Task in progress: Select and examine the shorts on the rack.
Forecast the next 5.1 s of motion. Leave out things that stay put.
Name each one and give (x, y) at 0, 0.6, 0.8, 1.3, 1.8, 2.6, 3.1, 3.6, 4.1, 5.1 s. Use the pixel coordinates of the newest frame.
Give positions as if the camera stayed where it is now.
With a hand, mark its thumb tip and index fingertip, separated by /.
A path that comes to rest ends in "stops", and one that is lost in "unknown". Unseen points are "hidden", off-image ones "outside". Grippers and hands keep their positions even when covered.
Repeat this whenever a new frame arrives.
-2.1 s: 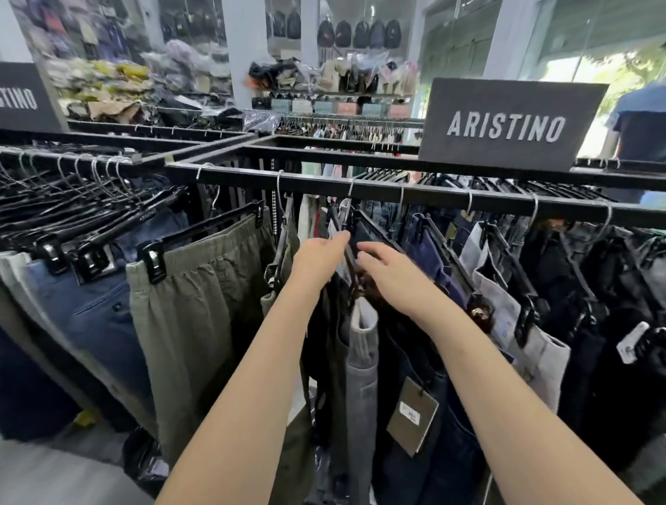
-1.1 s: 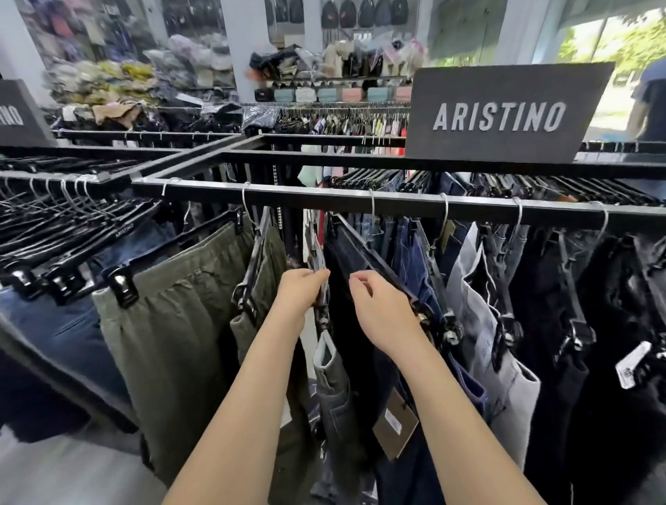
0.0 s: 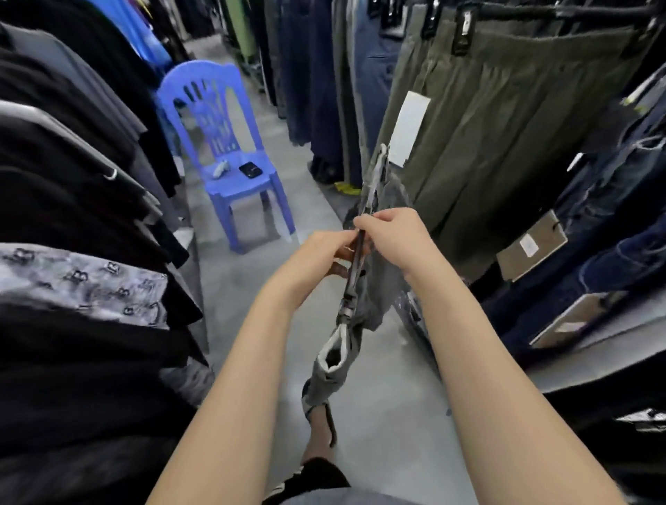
gray denim shorts: (362, 297) (348, 319) (360, 308) (316, 254) (344, 213) (487, 133) (511, 160) (491, 149) (488, 172) (494, 208)
olive green cargo shorts: (510, 141) (510, 141) (510, 141) (510, 141) (510, 141) (510, 141) (510, 141) (510, 141) (465, 153) (476, 156)
olive green elastic-waist shorts: (401, 104) (401, 104) (401, 104) (401, 104) (401, 104) (401, 104) (401, 104) (401, 104) (401, 104) (409, 93)
left hand: (358, 234)/(373, 250) (303, 216)/(298, 171) (300, 206)/(302, 166) (281, 166)/(275, 161) (317, 117)/(311, 109) (531, 1)/outside (557, 36)/(584, 11) (558, 31)/(549, 35) (493, 17)/(494, 14) outside
right hand: (359, 219)/(362, 243) (330, 222)/(359, 224) (338, 223)/(367, 221) (395, 157)/(410, 143) (457, 121)/(495, 110) outside (597, 16)/(623, 24) (584, 9)/(571, 23) (579, 27)/(599, 23) (552, 29)/(540, 30)

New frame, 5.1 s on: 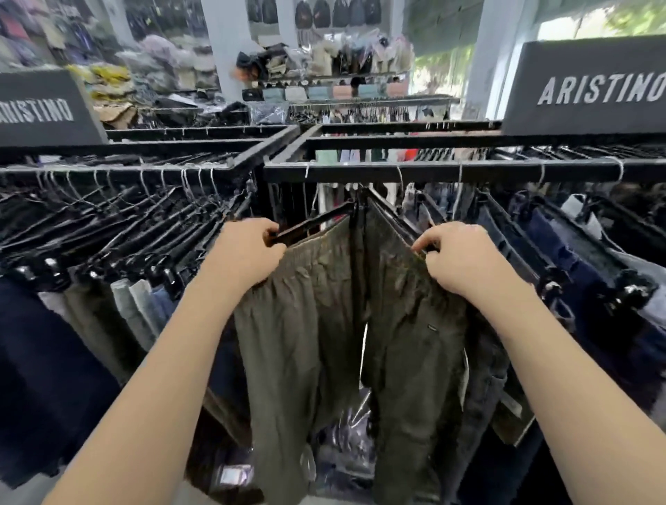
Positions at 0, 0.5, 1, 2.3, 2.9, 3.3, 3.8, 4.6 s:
olive green cargo shorts: (414, 354) (377, 359) (399, 362) stops
olive green elastic-waist shorts: (297, 344) (316, 367) (342, 353) (310, 377) outside outside outside outside
left hand: (280, 240)/(278, 225) (327, 223)/(338, 246) (288, 245)/(309, 261) (319, 309)/(314, 310) outside outside outside (265, 477)/(268, 430)
right hand: (434, 249)/(408, 248) (366, 212)/(383, 248) (364, 247)/(352, 230) (358, 253)/(357, 244) (285, 446)/(291, 456) outside outside (306, 428)/(279, 420)

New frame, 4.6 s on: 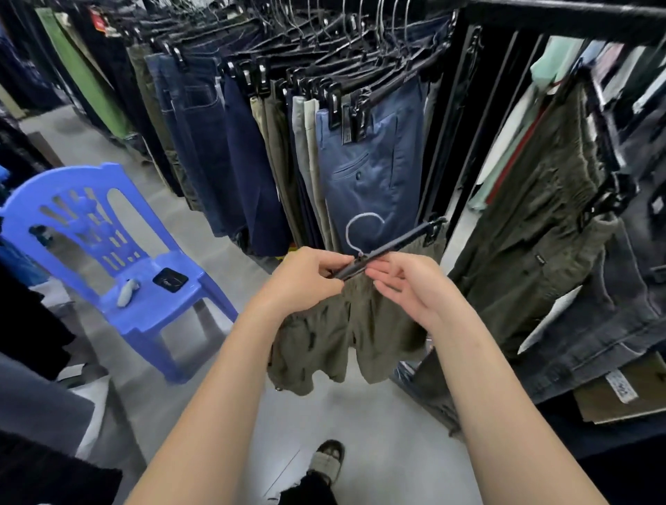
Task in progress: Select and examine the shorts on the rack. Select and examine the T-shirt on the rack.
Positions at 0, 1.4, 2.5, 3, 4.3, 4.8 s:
olive green elastic-waist shorts: (349, 328) (402, 172) (454, 89) hidden hidden hidden
left hand: (344, 286)/(360, 260) (447, 107)/(464, 86) outside unknown
right hand: (389, 278)/(371, 262) (455, 86)/(478, 62) outside unknown

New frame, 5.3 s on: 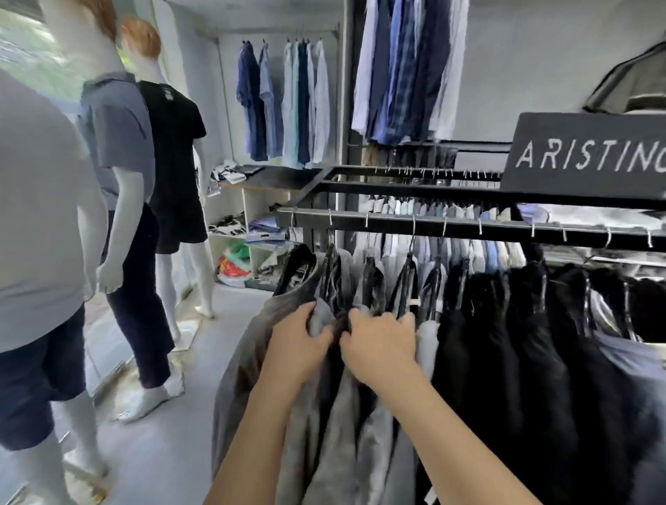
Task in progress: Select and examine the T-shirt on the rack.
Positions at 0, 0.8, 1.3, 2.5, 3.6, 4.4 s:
gray mottled T-shirt: (304, 406) (325, 414) (309, 426) (335, 449) (298, 439) (309, 399)
gray mottled T-shirt with black drawstring: (341, 427) (377, 422) (371, 448) (377, 453) (373, 439) (410, 443)
left hand: (327, 324)/(319, 303) (338, 334)/(340, 309) (333, 339)/(327, 332) (336, 346)/(328, 308) (316, 326)/(304, 280) (303, 301)/(307, 293)
right hand: (346, 329)/(356, 325) (381, 332)/(380, 327) (364, 312)/(360, 308) (354, 313)/(348, 284) (377, 300)/(367, 306) (385, 300)/(370, 323)

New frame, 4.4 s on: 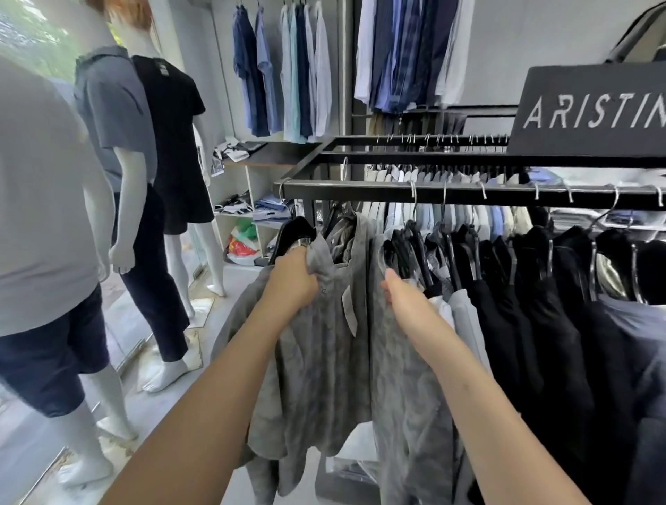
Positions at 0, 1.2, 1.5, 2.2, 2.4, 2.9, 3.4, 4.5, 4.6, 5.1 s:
gray mottled T-shirt: (312, 364) outside outside outside outside outside (288, 428) (294, 325) stops
gray mottled T-shirt with black drawstring: (406, 401) outside outside outside outside outside outside (376, 386) (383, 391) (360, 379)
light gray T-shirt with black collar: (421, 422) (421, 422) (421, 422) (421, 422) (421, 422) (421, 422) (421, 422) (421, 422) (423, 383) (415, 383)
left hand: (303, 272)/(308, 264) outside outside outside outside (200, 504)/(237, 472) (287, 301)/(291, 283) (395, 275)/(381, 256) (413, 296)/(402, 273) (366, 298)/(356, 269)
right hand: (384, 269)/(370, 293) outside outside outside outside (259, 431)/(268, 465) (314, 258)/(313, 263) (409, 260)/(398, 256) (412, 272)/(400, 269) (421, 274)/(410, 274)

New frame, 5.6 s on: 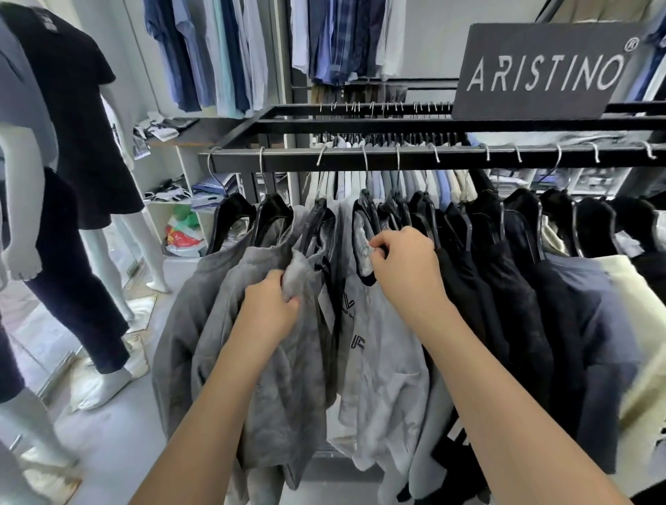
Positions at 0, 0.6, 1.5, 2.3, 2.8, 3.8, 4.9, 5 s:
gray mottled T-shirt with black drawstring: (291, 370) (303, 353) outside outside outside outside (309, 355) (312, 347)
light gray T-shirt with black collar: (380, 359) (368, 354) outside stops
left hand: (294, 290)/(290, 282) (298, 276)/(288, 285) outside unknown
right hand: (383, 244)/(372, 245) (360, 280)/(357, 280) (300, 369)/(289, 339) outside outside (226, 464)/(231, 469) (330, 237)/(321, 221) (335, 244)/(326, 229)

